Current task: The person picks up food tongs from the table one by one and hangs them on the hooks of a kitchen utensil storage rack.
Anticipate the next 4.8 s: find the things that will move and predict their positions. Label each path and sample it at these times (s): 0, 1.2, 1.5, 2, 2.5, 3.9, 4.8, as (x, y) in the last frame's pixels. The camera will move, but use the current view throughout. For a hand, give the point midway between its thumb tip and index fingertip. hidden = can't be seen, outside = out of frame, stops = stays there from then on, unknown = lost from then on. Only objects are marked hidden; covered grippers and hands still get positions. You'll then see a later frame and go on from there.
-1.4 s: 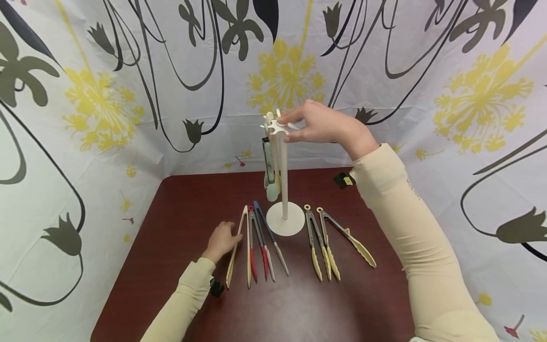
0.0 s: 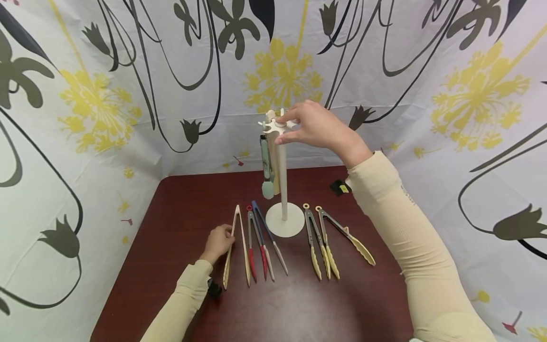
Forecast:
pale pink and cream tongs: (237, 243) (232, 227) (232, 218) (230, 203) (234, 192) (252, 170) (257, 168)
left hand: (237, 233) (234, 217) (233, 209) (229, 193) (234, 183) (253, 164) (259, 163)

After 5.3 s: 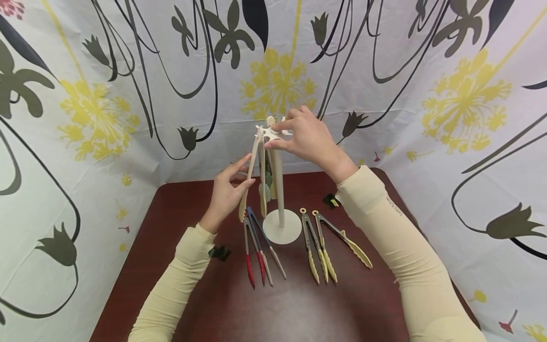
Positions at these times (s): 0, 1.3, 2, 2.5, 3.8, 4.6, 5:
red and steel tongs: (253, 251) (253, 251) (253, 251) (252, 250) (237, 250) (235, 242) (234, 223)
left hand: (258, 168) (264, 174) (249, 179) (247, 220) (239, 236) (242, 226) (239, 208)

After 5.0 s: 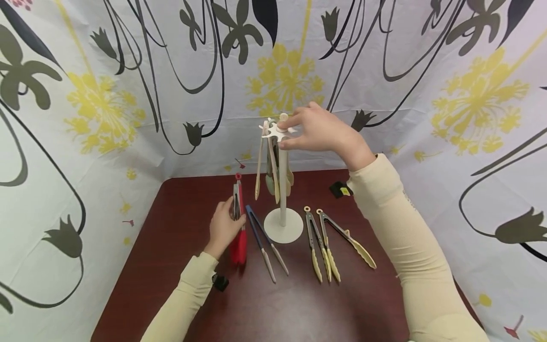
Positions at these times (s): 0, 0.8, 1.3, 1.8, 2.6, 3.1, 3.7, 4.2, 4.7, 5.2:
red and steel tongs: (239, 220) (248, 185) (253, 181) (256, 180) (259, 179) (261, 178) (260, 176) (262, 173) (265, 171) (265, 170)
left hand: (244, 205) (250, 177) (256, 174) (260, 174) (264, 173) (264, 171) (264, 171) (266, 171) stops

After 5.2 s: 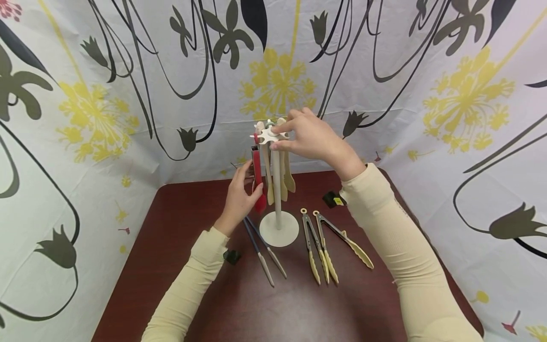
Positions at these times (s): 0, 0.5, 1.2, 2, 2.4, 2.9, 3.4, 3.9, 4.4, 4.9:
blue and grey tongs: (261, 246) (261, 246) (261, 246) (261, 246) (261, 246) (259, 245) (258, 246) (255, 246) (249, 250) (245, 251)
left hand: (263, 172) (263, 171) (265, 172) (259, 175) (242, 191) (252, 229) (252, 233) (251, 233) (247, 232) (245, 232)

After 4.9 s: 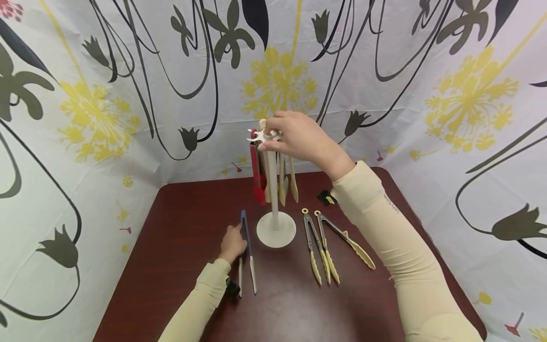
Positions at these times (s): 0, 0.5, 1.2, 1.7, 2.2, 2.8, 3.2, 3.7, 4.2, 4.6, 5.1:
blue and grey tongs: (246, 251) (248, 251) (247, 251) (248, 250) (242, 240) (236, 213) (232, 194) (234, 177) (233, 171) (228, 166) (224, 164)
left hand: (246, 232) (255, 233) (253, 235) (254, 234) (248, 224) (241, 200) (239, 182) (240, 167) (240, 164) (236, 160) (233, 158)

